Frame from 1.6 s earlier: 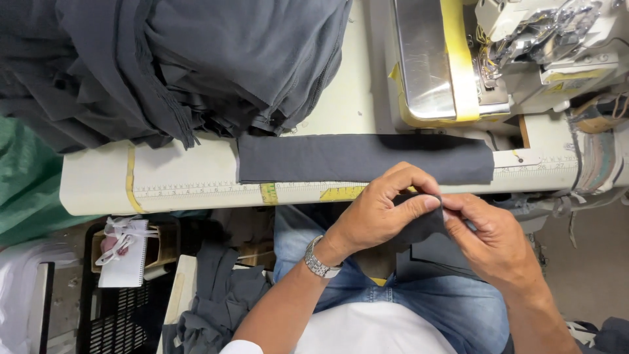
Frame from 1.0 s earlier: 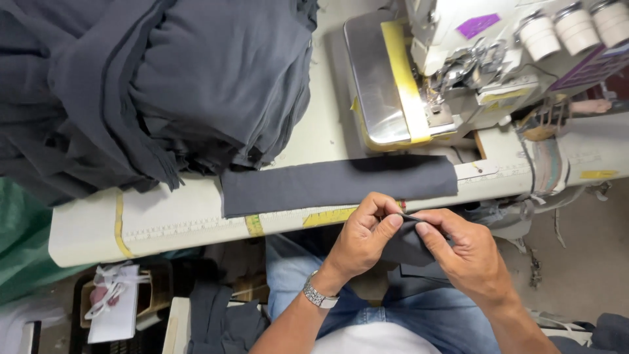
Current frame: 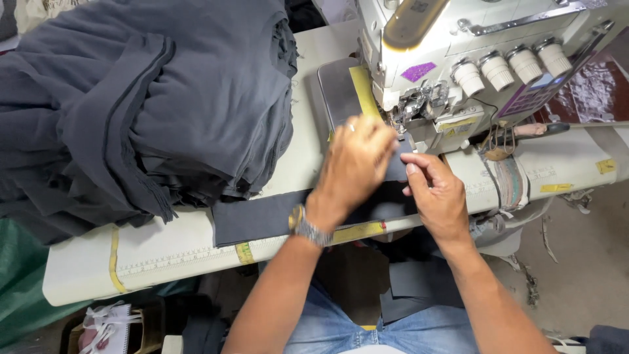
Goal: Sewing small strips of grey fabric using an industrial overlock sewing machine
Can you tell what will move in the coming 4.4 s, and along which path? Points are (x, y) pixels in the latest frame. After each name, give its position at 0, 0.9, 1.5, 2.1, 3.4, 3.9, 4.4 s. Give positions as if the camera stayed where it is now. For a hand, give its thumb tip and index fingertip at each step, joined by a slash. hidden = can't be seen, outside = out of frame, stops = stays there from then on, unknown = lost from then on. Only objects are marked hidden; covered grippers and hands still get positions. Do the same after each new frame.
grey fabric strip: (395, 162) (346, 79) (418, 258) (407, 284) stops
grey fabric strip: (285, 214) (285, 214) (285, 214) (326, 203) (287, 232) (289, 253) (331, 241)
left hand: (395, 143)/(390, 141) (340, 81)/(339, 78) (391, 279)/(393, 254) (416, 195)/(414, 193) (183, 233)/(187, 225) (398, 280)/(400, 238) (250, 279)/(248, 268)
right hand: (413, 165)/(404, 154) (415, 183)/(411, 160) (462, 250)/(461, 251) (450, 239)/(448, 222) (460, 201)/(479, 217) (455, 248)/(446, 240) (502, 242)/(506, 249)

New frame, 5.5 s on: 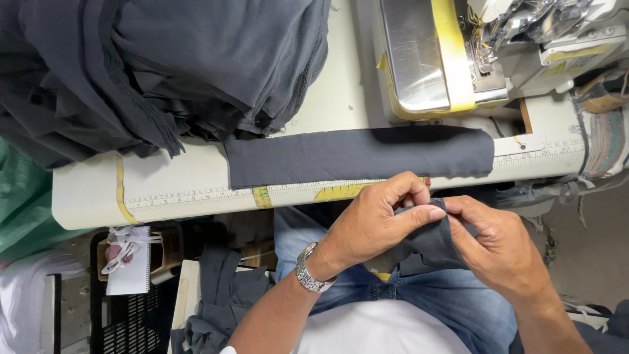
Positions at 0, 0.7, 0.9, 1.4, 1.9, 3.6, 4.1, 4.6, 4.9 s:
grey fabric strip: (432, 236) (476, 123) (466, 107) (447, 41) (439, 80) (476, 268) stops
grey fabric strip: (359, 155) (359, 155) (359, 155) (359, 155) (359, 155) (420, 151) (447, 238) (438, 224) (446, 213)
left hand: (437, 211)/(418, 212) (490, 93)/(484, 90) (481, 68)/(475, 67) (449, 12)/(443, 6) (437, 53)/(441, 52) (235, 179)/(251, 140) (443, 205)/(447, 205) (447, 201)/(438, 202) (443, 195)/(439, 177)
right hand: (448, 219)/(434, 213) (502, 111)/(507, 103) (493, 101)/(501, 94) (486, 83)/(494, 91) (514, 163)/(538, 129) unknown

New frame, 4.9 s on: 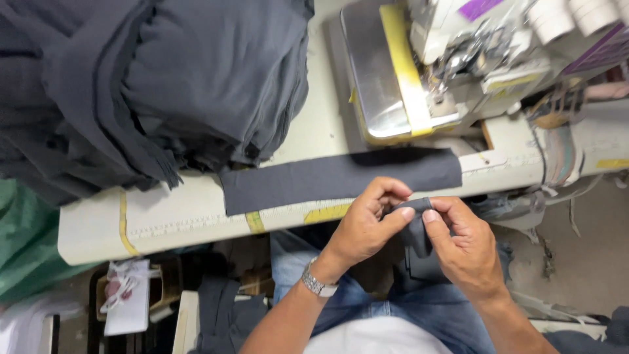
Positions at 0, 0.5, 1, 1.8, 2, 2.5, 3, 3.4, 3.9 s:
grey fabric strip: (417, 226) (428, 131) (416, 114) (361, 43) (376, 158) (458, 256) (444, 261) stops
left hand: (410, 209)/(406, 193) (434, 99)/(424, 98) (417, 84)/(412, 80) (344, 17)/(347, 23) (394, 120)/(400, 110) (399, 265)/(403, 248) (440, 172)/(439, 170) (443, 175)/(446, 179) (411, 191)/(397, 160)
right hand: (431, 213)/(424, 206) (451, 128)/(458, 120) (442, 113)/(452, 113) (456, 168)/(460, 157) (460, 182)/(481, 143) (504, 260)/(521, 252) (482, 207)/(476, 193) (461, 176)/(456, 170) (423, 174)/(434, 190)

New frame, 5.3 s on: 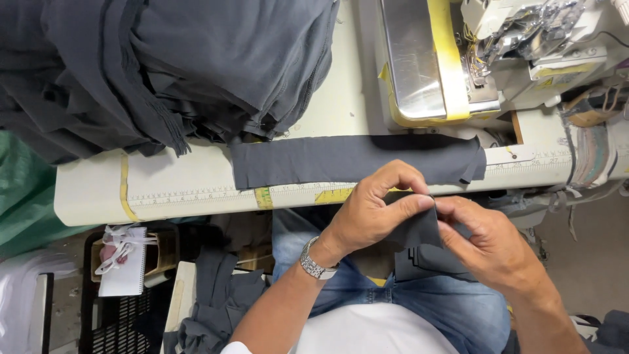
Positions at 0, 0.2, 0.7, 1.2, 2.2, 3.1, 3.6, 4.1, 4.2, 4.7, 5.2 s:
grey fabric strip: (417, 224) (422, 216) (448, 184) (461, 112) (426, 174) (462, 266) stops
grey fabric strip: (356, 160) (356, 160) (356, 160) (356, 160) (356, 160) (360, 162) (412, 168) (437, 215) (445, 243) (427, 229) (471, 199)
left hand: (428, 199)/(422, 197) (421, 188)/(413, 188) (452, 151)/(457, 143) (474, 74)/(467, 76) (454, 143)/(470, 141) (486, 173)/(478, 169) (260, 176)/(279, 143) (423, 203)/(432, 204) (448, 208)/(449, 209) (438, 206)/(440, 196) (466, 167)/(472, 151)
right hand: (439, 225)/(424, 211) (442, 243)/(432, 211) (480, 169)/(473, 164) (486, 113)/(495, 109) (486, 177)/(507, 131) (505, 181)/(492, 178) (503, 169)/(503, 165) (460, 199)/(451, 199) (461, 207)/(451, 202) (451, 218)/(440, 209) (490, 165)/(485, 157)

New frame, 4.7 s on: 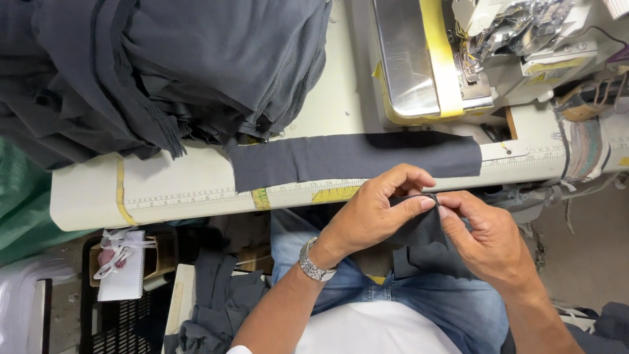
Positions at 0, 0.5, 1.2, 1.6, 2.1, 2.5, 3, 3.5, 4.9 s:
grey fabric strip: (418, 224) (463, 193) (464, 97) (435, 9) (402, 111) (474, 253) (461, 250) (454, 254) (454, 254)
grey fabric strip: (356, 159) (356, 159) (356, 159) (356, 159) (356, 159) (356, 159) (356, 159) (381, 154) (375, 156)
left hand: (429, 202)/(431, 191) (456, 162)/(461, 146) (455, 66)/(450, 62) outside (400, 61)/(405, 60) (460, 235)/(464, 205) (407, 254)/(409, 244) (466, 159)/(461, 155) (242, 172)/(253, 134)
right hand: (443, 213)/(433, 205) (480, 160)/(476, 152) (475, 101)/(483, 102) (479, 94)/(485, 104) (489, 147)/(497, 116) (515, 200)/(501, 202) (511, 248)/(509, 245) (513, 215)/(513, 199) (533, 128)/(534, 121)

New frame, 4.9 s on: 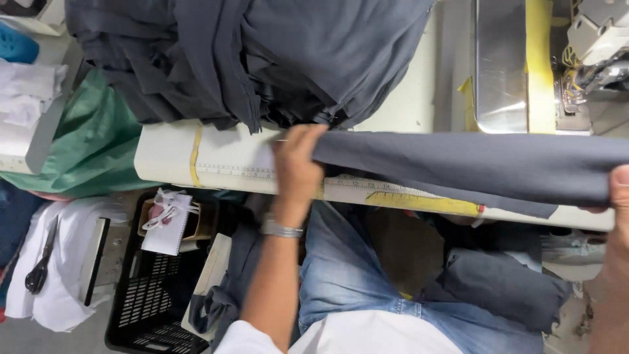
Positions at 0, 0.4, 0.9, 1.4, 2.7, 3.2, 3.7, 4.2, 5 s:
grey fabric strip: (467, 165) (455, 201) (507, 247) (495, 230) (553, 134) (541, 29) (569, 201) (507, 290) (507, 290)
left hand: (306, 159)/(326, 126) (379, 175)/(382, 169) (523, 216)/(513, 216) (504, 205)/(504, 202) (559, 132)/(557, 128) (535, 23)/(530, 10) (547, 191)/(571, 182) (506, 251)/(506, 241) (332, 175)/(356, 150)
right hand: (625, 175)/(626, 168) (536, 208)/(532, 213) (525, 234)/(517, 222) (505, 254)/(511, 211) (573, 142)/(582, 137) (581, 123)/(590, 137) (556, 219)/(564, 207) (565, 304)/(576, 289) (602, 214)/(607, 233)

